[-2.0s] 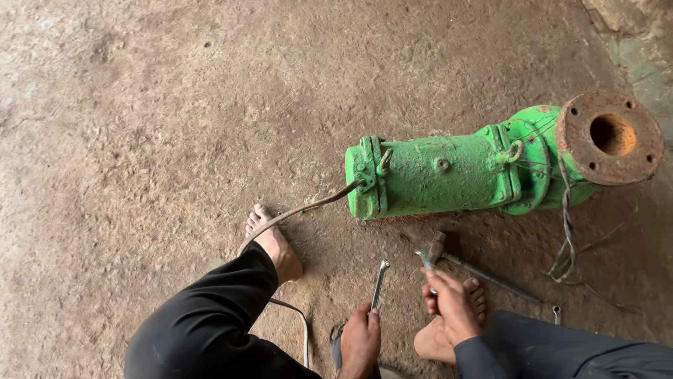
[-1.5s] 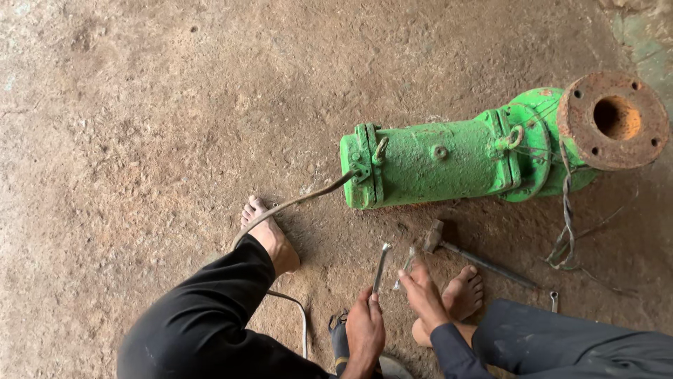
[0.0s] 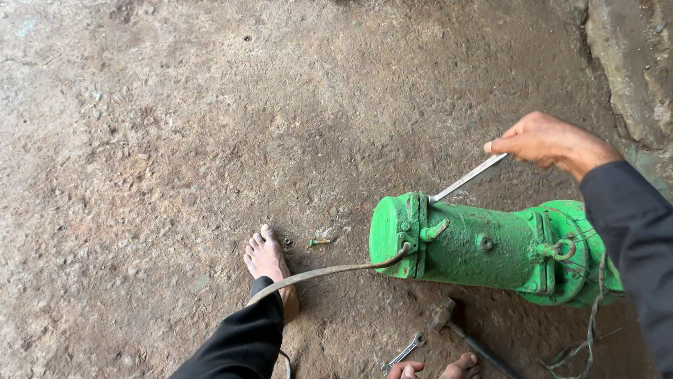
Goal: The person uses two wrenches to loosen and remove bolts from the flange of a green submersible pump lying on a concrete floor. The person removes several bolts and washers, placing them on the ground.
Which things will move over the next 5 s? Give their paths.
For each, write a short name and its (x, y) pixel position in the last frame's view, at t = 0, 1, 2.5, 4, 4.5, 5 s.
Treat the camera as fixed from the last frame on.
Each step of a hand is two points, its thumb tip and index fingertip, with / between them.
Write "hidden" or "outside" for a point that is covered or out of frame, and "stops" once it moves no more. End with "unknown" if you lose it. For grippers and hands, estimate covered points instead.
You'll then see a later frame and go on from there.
long silver ring wrench: (470, 176) (466, 172) (456, 166) (462, 170) (461, 251) (443, 262)
left hand: (280, 244)/(274, 234) (436, 176)/(434, 207) (428, 181)/(430, 209) (427, 181)/(416, 203) (428, 172)/(431, 201) (436, 208)/(431, 203)
right hand: (488, 148)/(499, 159) (472, 139)/(474, 151) (481, 101)/(475, 120) (484, 111)/(483, 134) (486, 295)/(471, 307) (442, 291)/(446, 269)

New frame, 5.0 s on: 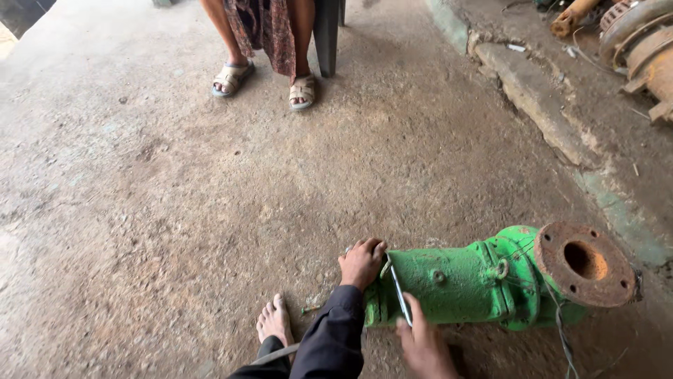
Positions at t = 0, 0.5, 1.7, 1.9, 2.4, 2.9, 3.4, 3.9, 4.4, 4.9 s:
long silver ring wrench: (400, 293) (404, 286) (413, 222) (403, 217) (389, 209) (391, 250) (397, 208) (385, 208) (391, 224) (397, 299)
left hand: (383, 244)/(380, 242) (370, 244)/(371, 246) (362, 229)/(382, 247) stops
right hand: (402, 320)/(405, 299) (411, 303)/(414, 296) (415, 203)/(433, 202) (402, 190)/(410, 198) (387, 170)/(391, 184) (390, 253)/(396, 257) (400, 169)/(402, 184) (380, 167)/(383, 182) (398, 200)/(399, 213) (403, 347)/(398, 340)

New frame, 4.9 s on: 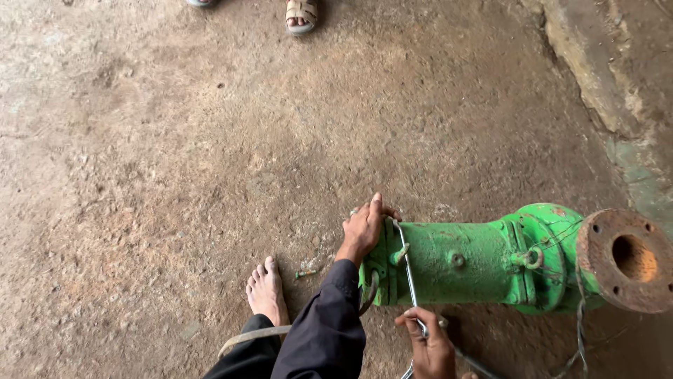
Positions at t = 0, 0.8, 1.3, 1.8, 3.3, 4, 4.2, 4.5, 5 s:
long silver ring wrench: (409, 276) (458, 193) (419, 182) (412, 181) (450, 255) (427, 187) (415, 175) (417, 179) (420, 264)
left hand: (378, 199)/(397, 220) (376, 199)/(397, 216) (374, 198)/(393, 222) (371, 200)/(391, 221) (359, 196)/(387, 204) (363, 194)/(388, 220) (364, 194)/(387, 217) (360, 190)/(388, 216) (355, 191)/(384, 207)
right hand: (413, 326)/(407, 318) (499, 158)/(482, 183) (431, 141)/(426, 153) (419, 138)/(416, 151) (467, 296)/(460, 287) (451, 144)/(444, 158) (426, 131)/(422, 146) (427, 139)/(421, 159) (438, 293)/(426, 288)

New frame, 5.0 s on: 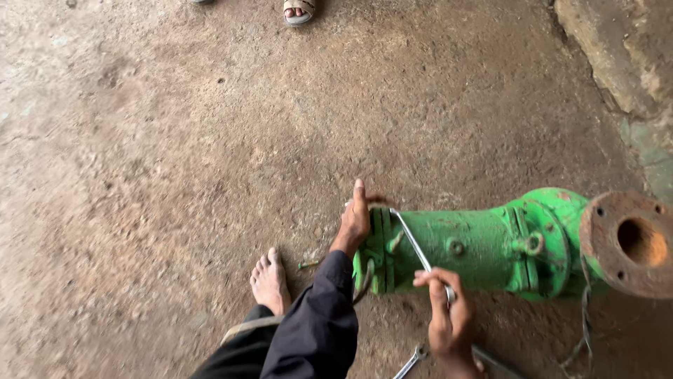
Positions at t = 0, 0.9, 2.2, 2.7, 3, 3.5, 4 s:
long silver ring wrench: (421, 254) (423, 252) (490, 225) (454, 262) (394, 289) outside (372, 268)
silver open-end wrench: (408, 366) (408, 366) (390, 178) (398, 203) (446, 306) outside (633, 300)
left hand: (357, 183)/(388, 198) (385, 370)/(380, 357) (391, 173)/(377, 182) (380, 187)/(385, 188) (386, 261)/(419, 288) (424, 322)/(457, 354) (412, 233)/(394, 244)
right hand: (438, 281)/(427, 277) (437, 277)/(428, 268) (522, 235)/(504, 235) (462, 311)/(452, 296) (398, 337)/(391, 329) outside/(453, 347) (609, 291)/(565, 299)

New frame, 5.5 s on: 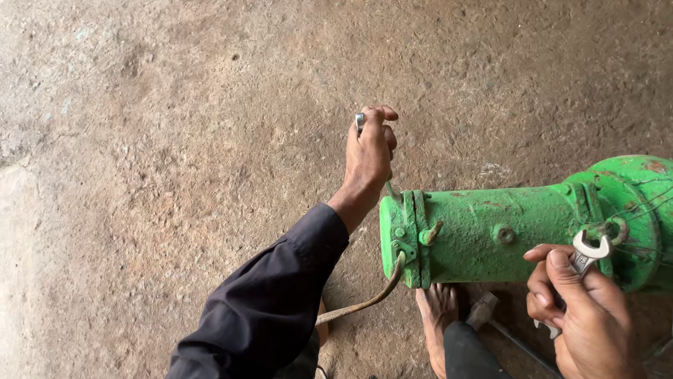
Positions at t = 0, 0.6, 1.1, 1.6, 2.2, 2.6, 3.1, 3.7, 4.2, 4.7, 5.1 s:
long silver ring wrench: (375, 158) (385, 175) (386, 160) (382, 151) (387, 160) (385, 160) (393, 164) (400, 156) hidden hidden hidden
silver open-end wrench: (570, 279) (556, 271) (446, 185) (434, 191) (440, 193) (441, 194) (439, 195) (438, 194) (454, 196) (451, 191) (438, 186)
left hand: (371, 109)/(395, 120) (392, 138)/(407, 143) (388, 119)/(411, 130) (379, 91)/(391, 135) (400, 187)/(396, 193) (399, 202)/(396, 197) (402, 205)/(399, 196) (442, 133)/(421, 127) (425, 118)/(407, 158) (425, 112)/(410, 156) (423, 112)/(433, 152)
right hand: (560, 259)/(532, 264) (541, 250)/(518, 256) (428, 201)/(426, 194) (429, 198)/(435, 196) (428, 202)/(431, 196) (428, 202)/(431, 197) (428, 203)/(431, 200) (425, 201)/(433, 195) (453, 208)/(446, 199) (454, 192)/(460, 191) (439, 181)/(457, 173)

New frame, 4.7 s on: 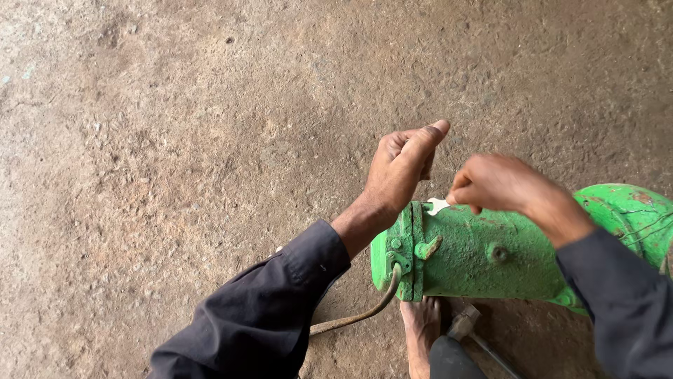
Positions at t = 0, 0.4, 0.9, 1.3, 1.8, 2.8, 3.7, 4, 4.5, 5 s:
silver open-end wrench: (447, 201) (434, 194) (435, 211) (460, 226) (446, 187) (431, 225) (445, 205) (441, 228) (476, 170) (458, 173)
left hand: (438, 124)/(418, 167) (437, 124)/(442, 165) (439, 125)/(423, 170) (431, 123)/(416, 166) (435, 125)/(422, 170) (442, 151)/(424, 162) (440, 151)/(425, 159) (443, 148)/(424, 158) (441, 144)/(423, 154) (438, 145)/(419, 157)
right hand: (450, 203)/(456, 202) (435, 190)/(454, 183) (438, 209)/(448, 210) (473, 226)/(469, 228) (453, 181)/(450, 181) (440, 242)/(434, 220) (448, 206)/(455, 166) (441, 237)/(451, 193) (488, 175)/(483, 168) (476, 147)/(471, 163)

